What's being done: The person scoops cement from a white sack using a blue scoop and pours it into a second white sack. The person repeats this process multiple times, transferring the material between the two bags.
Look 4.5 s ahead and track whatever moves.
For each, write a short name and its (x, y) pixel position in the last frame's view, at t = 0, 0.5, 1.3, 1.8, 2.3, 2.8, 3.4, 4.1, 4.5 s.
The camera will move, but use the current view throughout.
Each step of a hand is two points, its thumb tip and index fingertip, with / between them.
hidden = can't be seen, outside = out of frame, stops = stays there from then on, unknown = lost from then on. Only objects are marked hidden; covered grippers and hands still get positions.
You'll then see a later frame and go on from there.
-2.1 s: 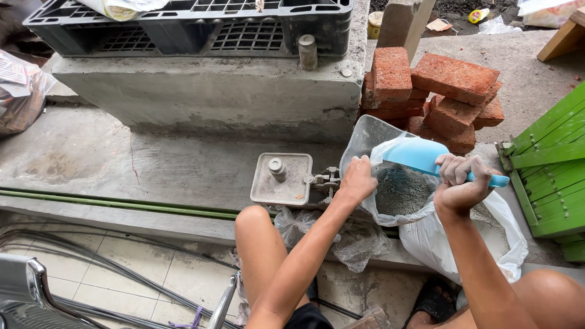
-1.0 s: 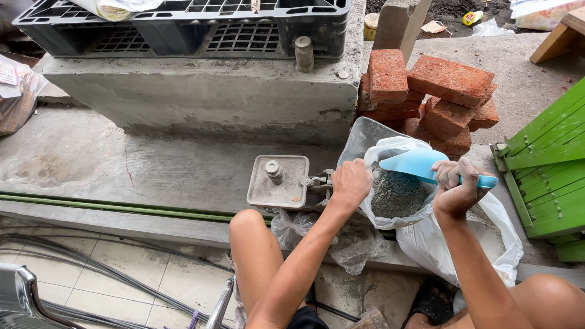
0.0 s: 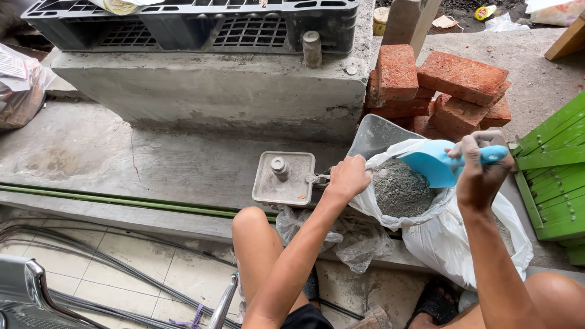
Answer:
blue plastic scoop: (440, 162) (433, 165) (435, 183) (422, 194) (444, 182) (433, 188) (422, 191) stops
left hand: (366, 173)/(359, 172) (371, 176)/(372, 184) (380, 175)/(374, 182) (378, 179)/(374, 187) (389, 167)/(410, 154) (349, 172)/(358, 165) (370, 180)/(370, 167) (364, 178)/(366, 172) (368, 175)/(371, 170)
right hand: (466, 136)/(465, 144) (462, 135)/(449, 172) (449, 144)/(447, 162) (444, 142)/(440, 153) (497, 152)/(476, 164) (464, 175)/(461, 188) (447, 168)/(447, 179) (443, 186)/(444, 196) (436, 187)/(440, 199)

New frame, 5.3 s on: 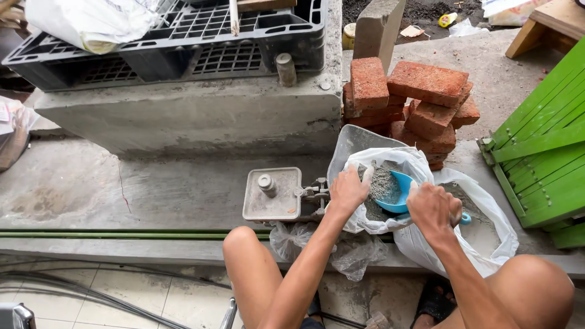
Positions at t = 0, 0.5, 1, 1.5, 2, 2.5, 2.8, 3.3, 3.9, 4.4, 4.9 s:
blue plastic scoop: (398, 192) (401, 193) (403, 193) (413, 188) (413, 188) (403, 192) (402, 192) (397, 192) (399, 192) (397, 191) (397, 185)
left hand: (368, 174)/(355, 174) (367, 162)/(355, 167) (358, 161)/(349, 150) (341, 165)/(343, 142) (340, 168)/(341, 144) (353, 169)/(334, 163) (342, 172)/(334, 178) (349, 171)/(341, 174) (349, 171)/(342, 171) (350, 167)/(344, 173) (343, 158)/(337, 167)
right hand: (414, 190)/(420, 204) (416, 189)/(421, 206) (421, 186)/(426, 206) (434, 185)/(434, 207) (433, 182)/(436, 208) (426, 194)/(427, 211) (422, 189)/(427, 212) (410, 185)/(421, 204) (406, 193)/(423, 200) (413, 193)/(422, 206) (415, 186)/(424, 199)

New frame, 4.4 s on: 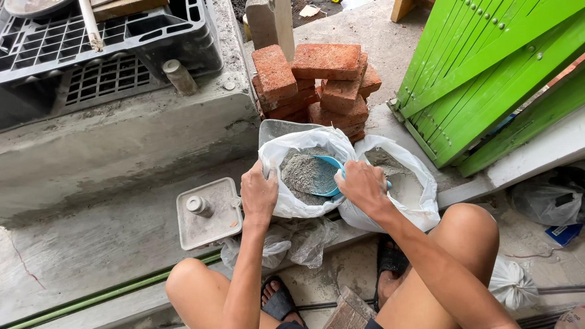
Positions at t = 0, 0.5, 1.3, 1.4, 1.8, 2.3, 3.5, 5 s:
blue plastic scoop: (324, 175) (324, 169) (326, 170) (328, 169) (327, 173) (330, 165) (317, 160) (320, 178)
white plastic sack of cement: (305, 172) (304, 172) (314, 170) (314, 168) (313, 173) (313, 172) (313, 173) (318, 172)
left hand: (273, 166)/(270, 173) (263, 159)/(261, 169) (280, 137)/(281, 132) (278, 134)/(278, 130) (274, 137)/(279, 137) (280, 147)/(276, 140) (279, 152)/(280, 142) (292, 172)/(289, 161)
right hand: (338, 174)/(350, 183) (339, 166)/(351, 175) (341, 160)/(352, 166) (344, 160)/(354, 166) (348, 167)/(348, 173) (353, 163)/(350, 165) (343, 166)/(336, 168) (331, 176)/(340, 182)

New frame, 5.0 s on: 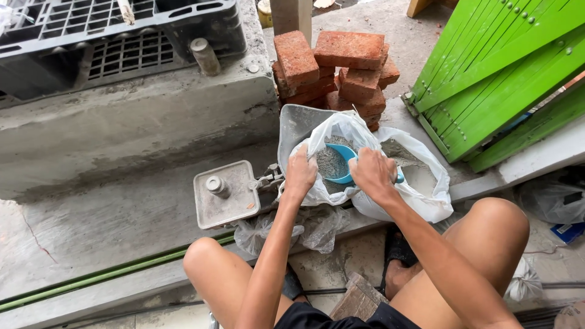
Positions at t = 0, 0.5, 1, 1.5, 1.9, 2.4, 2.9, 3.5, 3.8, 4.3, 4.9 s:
blue plastic scoop: (341, 164) (343, 166) (353, 160) (381, 152) (437, 148) (461, 168) (433, 193) (444, 181) (449, 160) (384, 145) (351, 138)
white plastic sack of cement: (335, 160) (334, 161) (323, 160) (319, 158) (319, 158) (319, 158) (319, 158) (319, 158) (319, 158) (325, 163) (332, 163)
left hand: (314, 157)/(311, 146) (317, 147)/(311, 142) (286, 137)/(288, 143) (357, 134)/(355, 128) (423, 187)/(419, 186) (402, 206)/(406, 200) (399, 211)/(404, 209) (425, 212)/(423, 210) (395, 178)/(396, 170) (290, 165)/(288, 165) (302, 163)/(294, 161)
right hand: (353, 162)/(360, 169) (359, 163)/(364, 174) (372, 159)/(378, 172) (404, 151)/(411, 167) (464, 149)/(465, 166) (491, 180)/(491, 193) (452, 198)/(455, 204) (463, 185)/(462, 187) (476, 163)/(472, 162) (405, 153)/(417, 144) (365, 138)/(370, 144)

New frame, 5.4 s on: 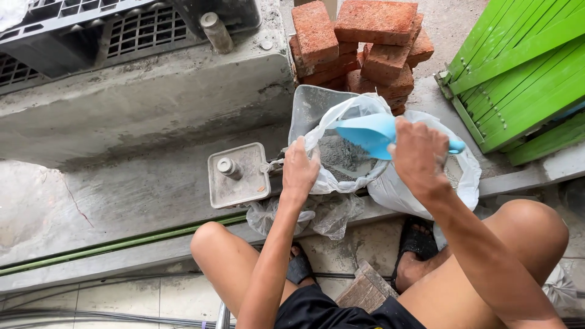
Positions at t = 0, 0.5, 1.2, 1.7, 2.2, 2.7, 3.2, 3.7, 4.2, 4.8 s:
blue plastic scoop: (376, 134) (358, 148) (358, 152) (358, 152) (359, 153) (358, 148) (358, 146) (357, 143) (354, 144) (361, 144)
left hand: (315, 150)/(306, 142) (314, 157)/(310, 164) (324, 149)/(321, 163) (326, 144)/(302, 132) (330, 140)/(307, 139) (331, 139)/(315, 145) (332, 137)/(312, 140) (322, 131)/(310, 142) (321, 132)/(317, 144) (330, 138)/(311, 123)
right hand: (393, 149)/(402, 140) (381, 146)/(381, 146) (377, 146)/(383, 149) (377, 147)/(387, 154) (378, 149)/(386, 159) (377, 145)/(383, 156) (377, 144)/(384, 155) (379, 140)/(384, 151) (375, 143)/(380, 153) (384, 140)/(387, 143)

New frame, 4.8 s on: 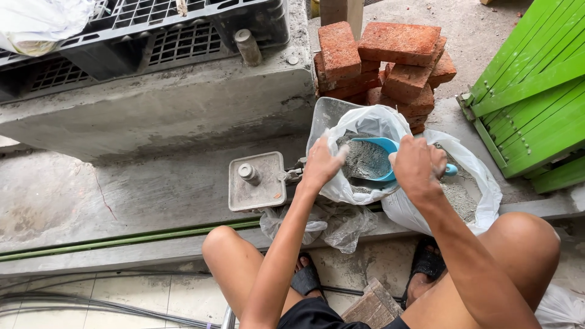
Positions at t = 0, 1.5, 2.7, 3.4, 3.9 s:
blue plastic scoop: (378, 158) (371, 163) (374, 153) (384, 142) (398, 144)
left hand: (348, 150)/(330, 135) (341, 142)/(336, 144) (332, 145)/(331, 141) (316, 145)/(309, 141) (311, 145)/(302, 140)
right hand: (401, 156)/(404, 159) (389, 158)/(395, 169) (393, 147)/(394, 159) (405, 139)/(412, 157) (424, 140)/(430, 155)

